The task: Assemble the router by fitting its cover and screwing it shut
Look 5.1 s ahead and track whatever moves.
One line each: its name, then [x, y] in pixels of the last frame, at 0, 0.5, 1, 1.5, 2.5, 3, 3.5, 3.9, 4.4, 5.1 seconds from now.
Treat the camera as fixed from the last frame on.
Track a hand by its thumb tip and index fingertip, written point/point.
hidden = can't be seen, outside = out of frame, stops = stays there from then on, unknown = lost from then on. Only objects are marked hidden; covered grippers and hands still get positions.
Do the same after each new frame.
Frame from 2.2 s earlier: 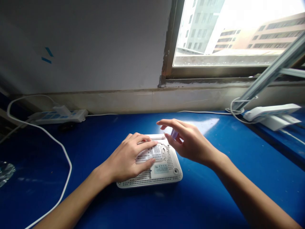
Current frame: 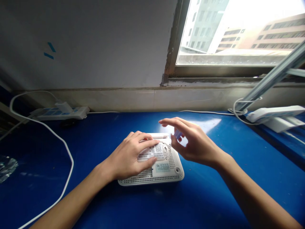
screwdriver with clear handle and red collar: [178, 133] [177, 134] [178, 134] [178, 133] [177, 134] [177, 134] [178, 134] [176, 135] [186, 127] [204, 118]
removable metal screwdriver shaft: hidden hidden hidden hidden hidden hidden hidden hidden [174, 140] [185, 130]
small black screw: hidden hidden hidden hidden hidden hidden hidden hidden [171, 144] [177, 135]
left hand: [156, 159]/[161, 143] [156, 159]/[161, 143] [156, 159]/[160, 143] [156, 159]/[160, 143] [156, 159]/[160, 143] [156, 159]/[161, 143] [156, 159]/[161, 143] [156, 159]/[161, 142] [155, 159]/[161, 143] [181, 140]/[179, 138]
right hand: [172, 136]/[159, 123] [170, 137]/[160, 123] [171, 134]/[160, 123] [171, 139]/[159, 121] [171, 136]/[159, 122] [170, 139]/[160, 122] [170, 134]/[160, 123] [168, 137]/[160, 123] [177, 134]/[173, 110] [191, 122]/[198, 98]

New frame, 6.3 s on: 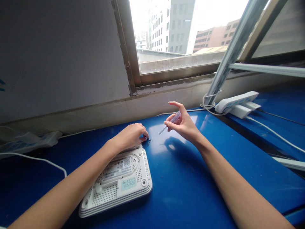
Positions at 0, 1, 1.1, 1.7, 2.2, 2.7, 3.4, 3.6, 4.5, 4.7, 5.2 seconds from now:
white router body with green circuit board: [118, 183] [117, 170] [115, 168] [115, 163] [116, 160] stops
white vented router cover: [118, 177] [115, 166] [113, 164] [113, 159] [114, 155] stops
screwdriver with clear handle and red collar: [174, 119] [153, 131] [150, 133] [153, 127] [155, 127] [154, 126] [155, 128] [155, 128] [153, 130] [154, 128] [154, 126]
removable metal screwdriver shaft: [163, 130] [140, 136] [135, 140] [142, 141] [141, 137] [137, 131] [121, 118] [133, 126] [138, 136] [138, 132] [139, 130]
left hand: [145, 139]/[150, 141] [124, 192]/[129, 148] [121, 184]/[123, 146] [117, 176]/[118, 145] [126, 156]/[128, 135] [136, 133]/[136, 134] [120, 121]/[126, 120] [127, 133]/[137, 126] [133, 139]/[133, 138] [132, 136]/[133, 134] [132, 136]/[133, 133]
right hand: [164, 123]/[169, 103] [146, 135]/[148, 132] [142, 137]/[145, 133] [145, 126]/[156, 121] [148, 124]/[158, 122] [148, 125]/[157, 124] [148, 124]/[156, 125] [148, 124]/[156, 127] [145, 132]/[150, 128] [147, 129]/[152, 126] [150, 126]/[155, 123]

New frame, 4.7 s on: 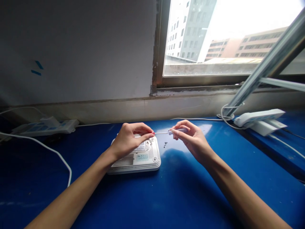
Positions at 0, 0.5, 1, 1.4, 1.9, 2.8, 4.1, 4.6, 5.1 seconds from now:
white router body with green circuit board: [135, 158] [135, 158] [135, 158] [135, 158] [135, 158] [138, 156] [135, 156] [135, 163] [135, 151]
white vented router cover: [135, 153] [135, 153] [135, 153] [135, 153] [135, 153] [138, 152] [135, 150] [135, 159] [134, 147]
screwdriver with clear handle and red collar: [178, 131] [179, 129] [171, 136] [172, 136] [171, 141] [183, 149] [182, 146] [174, 151] [166, 143]
removable metal screwdriver shaft: [162, 133] [162, 131] [154, 138] [154, 139] [158, 136] [166, 155] [164, 144] [161, 153] [155, 136]
left hand: [156, 136]/[155, 134] [156, 136]/[156, 133] [159, 141]/[158, 139] [161, 141]/[155, 137] [161, 139]/[151, 126] [143, 175]/[151, 138] [133, 173]/[143, 134] [133, 183]/[151, 144] [139, 171]/[142, 130]
right hand: [172, 131]/[176, 129] [175, 129]/[178, 127] [167, 139]/[170, 135] [166, 140]/[168, 127] [165, 146]/[167, 139] [176, 155]/[171, 157] [172, 148]/[163, 145] [168, 155]/[161, 155] [157, 140]/[154, 144]

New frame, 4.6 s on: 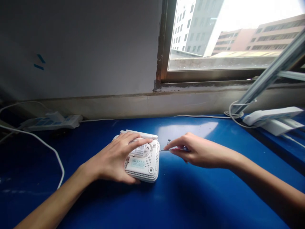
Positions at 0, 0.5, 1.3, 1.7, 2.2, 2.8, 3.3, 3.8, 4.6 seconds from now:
white router body with green circuit board: [138, 160] [137, 148] [131, 148] [130, 148] [128, 144] [126, 144] [126, 144] [127, 145] [130, 145]
white vented router cover: [138, 156] [136, 143] [131, 144] [130, 144] [128, 140] [127, 140] [127, 140] [128, 141] [131, 140]
screwdriver with clear handle and red collar: [177, 149] [165, 141] [172, 142] [164, 147] [148, 153] [143, 154] [139, 153] [140, 159] [142, 162]
removable metal screwdriver shaft: [164, 150] [153, 134] [159, 136] [146, 146] [127, 156] [121, 158] [119, 158] [122, 160] [130, 156]
left hand: [136, 179]/[154, 142] [142, 168]/[145, 127] [148, 146]/[142, 121] [123, 175]/[129, 133] [131, 167]/[128, 130] [132, 169]/[128, 131] [131, 170]/[128, 131] [131, 171]/[128, 132] [135, 164]/[129, 132]
right hand: [172, 153]/[164, 152] [160, 138]/[157, 141] [167, 139]/[166, 135] [161, 149]/[160, 147] [151, 156]/[149, 159] [150, 155]/[149, 159] [149, 154]/[153, 160] [148, 160]/[152, 165] [145, 162]/[143, 166]

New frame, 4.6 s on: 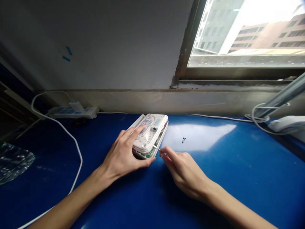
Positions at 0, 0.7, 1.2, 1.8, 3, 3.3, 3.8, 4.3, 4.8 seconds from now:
white router body with green circuit board: [149, 139] [152, 146] [156, 145] [160, 151] [158, 153] stops
white vented router cover: [150, 134] [151, 142] [154, 141] [159, 147] [151, 132] [152, 134] [153, 135] [154, 134] [151, 130]
screwdriver with clear handle and red collar: [167, 156] [196, 147] [195, 149] [192, 152] [200, 165] stops
removable metal screwdriver shaft: [157, 148] [183, 139] [188, 136] [187, 141] [189, 144] stops
left hand: [152, 157]/[146, 126] [138, 167]/[150, 131] [143, 160]/[158, 127] [145, 167]/[161, 130] [146, 144]/[153, 125] [147, 147]/[153, 130] [148, 149]/[154, 131] [149, 144]/[156, 130] [140, 135]/[145, 117]
right hand: [163, 157]/[160, 160] [186, 150]/[181, 147] [188, 150]/[182, 137] [186, 152]/[182, 147] [186, 150]/[184, 144] [190, 152]/[186, 148] [193, 152]/[183, 143] [187, 150]/[183, 138] [175, 134]/[170, 127]

